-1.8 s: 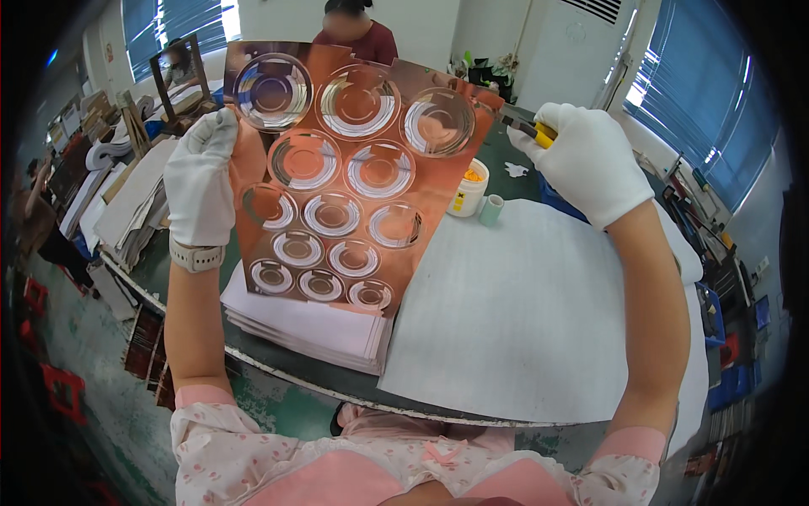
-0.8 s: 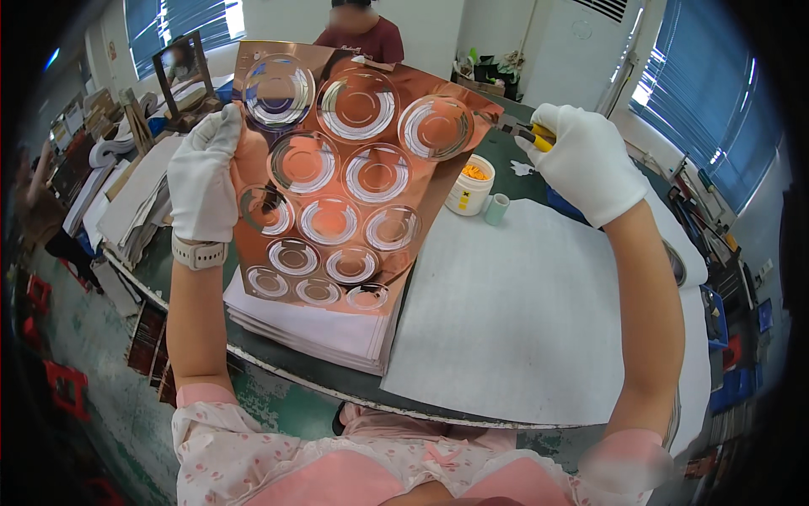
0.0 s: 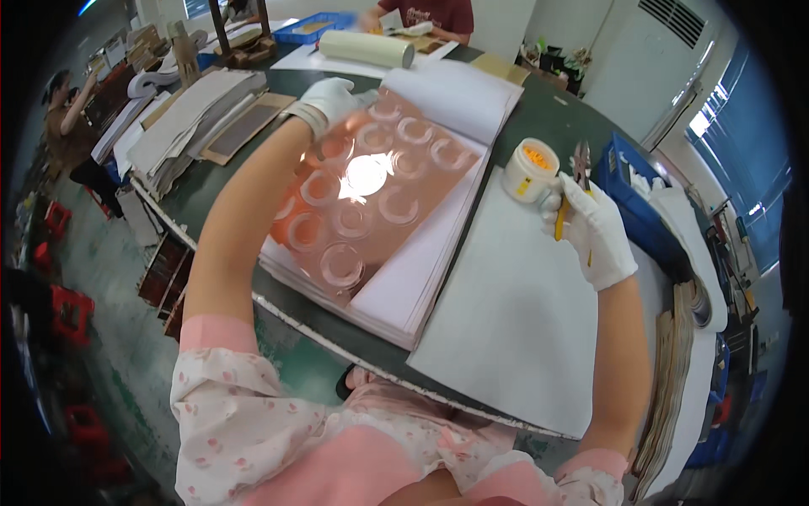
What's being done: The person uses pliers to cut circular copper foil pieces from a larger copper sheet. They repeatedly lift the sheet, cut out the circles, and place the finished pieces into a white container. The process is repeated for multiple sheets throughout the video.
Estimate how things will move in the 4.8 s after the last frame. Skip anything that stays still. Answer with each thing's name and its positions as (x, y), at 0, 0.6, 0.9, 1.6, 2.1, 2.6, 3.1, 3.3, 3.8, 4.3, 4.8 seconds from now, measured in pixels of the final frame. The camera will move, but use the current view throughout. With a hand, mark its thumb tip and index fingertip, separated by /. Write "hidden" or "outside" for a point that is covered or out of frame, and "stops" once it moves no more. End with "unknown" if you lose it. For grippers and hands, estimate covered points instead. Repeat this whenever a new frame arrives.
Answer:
embossed copper foil sheet: (364, 183) (346, 187) (344, 187) (363, 206) (355, 208) (371, 202) (382, 221) (381, 197) stops
yellow-handled pliers: (576, 187) (560, 291) (566, 294) (561, 297) (562, 297) (560, 296) (551, 278) (529, 186) (484, 150) (492, 140) (492, 136)
left hand: (361, 98)/(349, 90) (418, 218)/(399, 210) (446, 204)/(429, 181) (384, 147)/(365, 137) (337, 152)/(315, 157) (339, 145)/(326, 157) (458, 177)/(444, 150) (463, 185)/(453, 152) stops
right hand: (568, 179)/(555, 186) (561, 287)/(545, 290) (570, 290)/(556, 293) (559, 297)/(547, 297) (562, 295)/(549, 294) (561, 295)/(547, 293) (542, 266)/(535, 269) (515, 180)/(514, 182) (471, 146)/(475, 152) (478, 132)/(480, 136) (473, 134)/(476, 140)

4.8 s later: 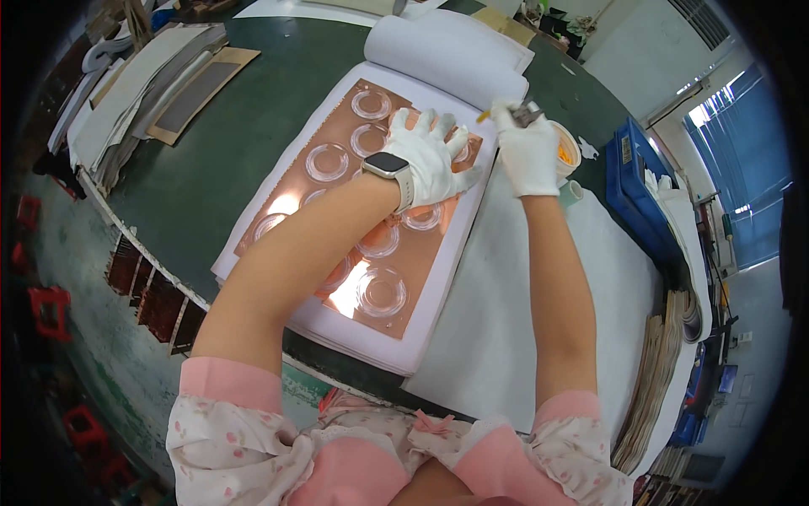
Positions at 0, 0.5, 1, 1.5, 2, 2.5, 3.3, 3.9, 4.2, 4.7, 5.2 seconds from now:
yellow-handled pliers: (516, 115) (512, 121) (512, 140) (506, 134) (505, 125) (571, 234) (518, 330) (631, 344) (640, 330) (639, 321) (620, 337)
white paper page: (678, 390) (678, 390) (678, 390) (678, 390) (678, 390) (678, 390) (678, 390) (660, 421) (658, 422) (662, 420) (693, 233)
left hand: (473, 170)/(461, 128) (474, 171)/(468, 130) (477, 171)/(468, 129) (432, 119)/(400, 82) (309, 133)/(321, 106) (333, 292)/(341, 244) (570, 466)/(608, 466) (642, 441)/(655, 435) (645, 436)/(649, 428) (666, 417)/(668, 418) (690, 211)/(679, 196)
right hand: (494, 111)/(494, 116) (498, 117)/(501, 125) (505, 126)/(502, 127) (497, 129)/(495, 132) (493, 118)/(492, 124) (549, 232)/(546, 233) (524, 343)/(523, 332) (625, 359)/(620, 343) (625, 354)/(623, 334) (623, 350)/(623, 322) (644, 327)/(639, 301)

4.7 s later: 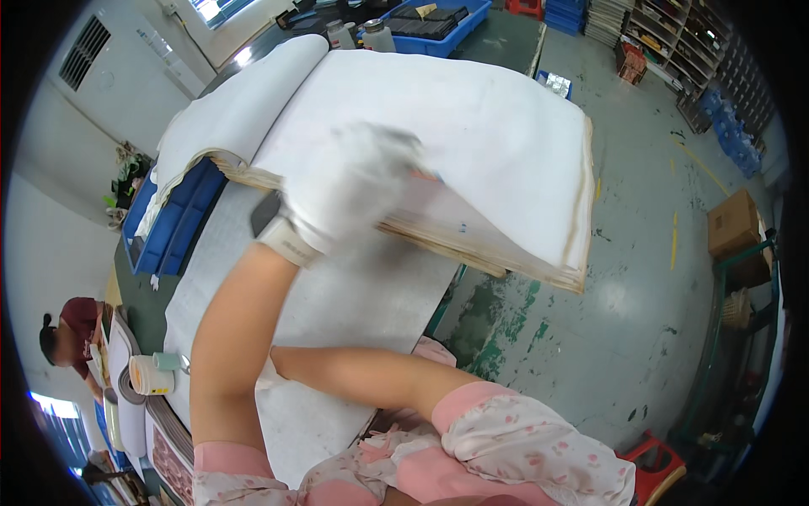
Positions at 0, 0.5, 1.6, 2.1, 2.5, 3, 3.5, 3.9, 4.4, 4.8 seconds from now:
yellow-handled pliers: (186, 364) (227, 351) hidden (227, 346) (255, 325) (450, 336) (457, 357) (455, 323) (429, 321) (281, 427)
white paper page: (442, 130) (208, 104) (249, 113) stops
embossed copper foil sheet: hidden (391, 110) (395, 95) (295, 45) (217, 135) (165, 236) (303, 320) (303, 329) (303, 326) (293, 348)
left hand: (393, 166)/(401, 152) (153, 163)/(151, 176) (395, 135)/(401, 103) (163, 3)/outside unknown
right hand: (218, 380)/(201, 370) (198, 335)/(183, 339) (225, 328)/(217, 341) (212, 338)/(211, 347) (236, 307)/(236, 314) (434, 305)/(420, 303) (440, 340)/(428, 329) (432, 313)/(427, 300) (401, 311)/(401, 295) (281, 429)/(271, 423)

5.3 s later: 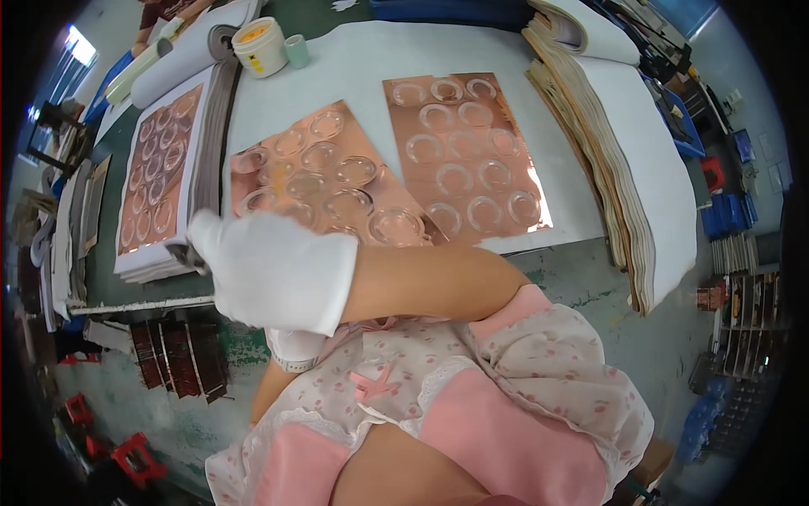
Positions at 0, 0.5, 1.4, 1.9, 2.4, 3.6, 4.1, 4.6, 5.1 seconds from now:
yellow-handled pliers: (190, 257) (389, 343) (373, 358) (373, 350) (412, 332) (401, 326) (388, 344) (390, 334) (389, 329)
embossed copper foil sheet: (322, 183) (312, 220) (335, 215) (315, 225) (304, 234) (298, 239) stops
left hand: (298, 300)/(298, 262) (263, 314)/(286, 313) (350, 346)/(359, 331) (306, 306)/(319, 314) (206, 323)/(241, 346) (355, 315)/(364, 292) (348, 317)/(355, 291) (344, 306)/(357, 294) (342, 305)/(356, 298)
right hand: (225, 277)/(221, 256) (371, 351)/(372, 352) (351, 376)/(358, 371) (349, 361)/(356, 346) (383, 337)/(387, 338) (381, 319)/(385, 315) (372, 338)/(378, 333) (370, 337)/(377, 328) (373, 329)/(377, 323)

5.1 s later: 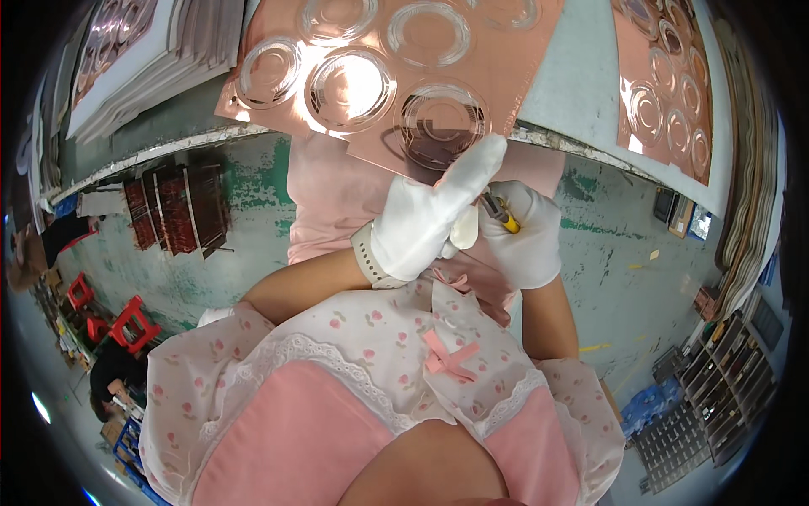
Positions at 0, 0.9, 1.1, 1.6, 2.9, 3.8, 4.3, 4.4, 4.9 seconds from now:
yellow-handled pliers: (503, 216) (512, 211) (498, 214) (477, 229) (527, 235) (525, 229) (559, 237) (569, 238) (538, 257)
embossed copper foil sheet: (398, 35) (404, 34) (402, 32) (406, 31) (416, 30) (403, 30) stops
left hand: (489, 175)/(498, 163) (467, 123)/(473, 156) (459, 134)/(461, 118) (460, 125)/(464, 123) (458, 153)/(455, 123) (461, 138)/(469, 162) (454, 179)/(464, 205) (446, 185)/(449, 231) (450, 205)/(455, 197)
right hand: (480, 209)/(488, 202) (489, 198)/(502, 198) (475, 208)/(485, 205) (467, 221)/(477, 209) (505, 211)/(511, 203) (501, 214)/(498, 205) (527, 215)/(530, 214) (527, 218)/(531, 220) (500, 244)/(493, 242)

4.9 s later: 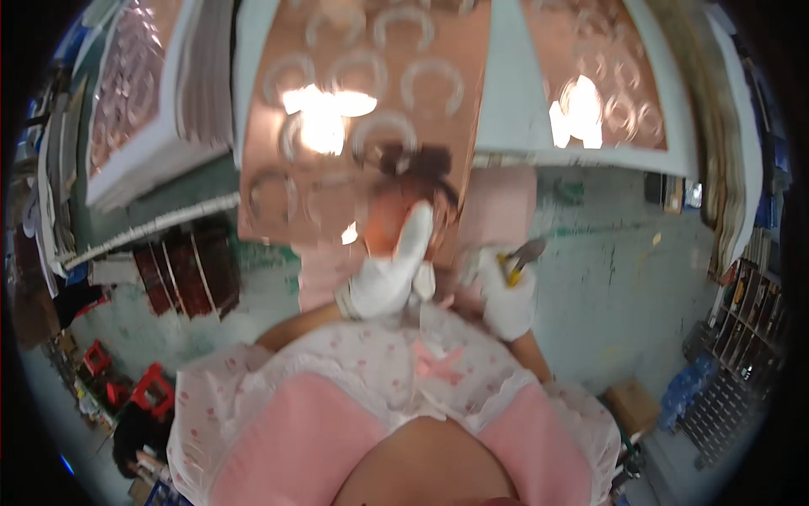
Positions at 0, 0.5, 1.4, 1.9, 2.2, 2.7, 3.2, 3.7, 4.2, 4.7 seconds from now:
yellow-handled pliers: (516, 263) (498, 268) (465, 290) (504, 213) (466, 238) (464, 245) (558, 209) (565, 230) (525, 247) (533, 281)
embossed copper foil sheet: (358, 89) (359, 125) (358, 126) (361, 97) (375, 109) (391, 120) outside (381, 91) (386, 95) (392, 96)
left hand: (422, 233)/(429, 226) (426, 244)/(425, 206) (429, 250)/(430, 200) (347, 305)/(361, 294) (309, 45)/(282, 44) (326, 43)/(302, 73) unknown
right hand: (478, 259)/(471, 259) (454, 265)/(453, 261) (434, 295)/(450, 291) (473, 211)/(471, 208) (434, 237)/(441, 239) (437, 252)/(449, 247) (507, 203)/(500, 190) (543, 221)/(530, 215) (488, 241)/(483, 244) (503, 256)/(511, 252)

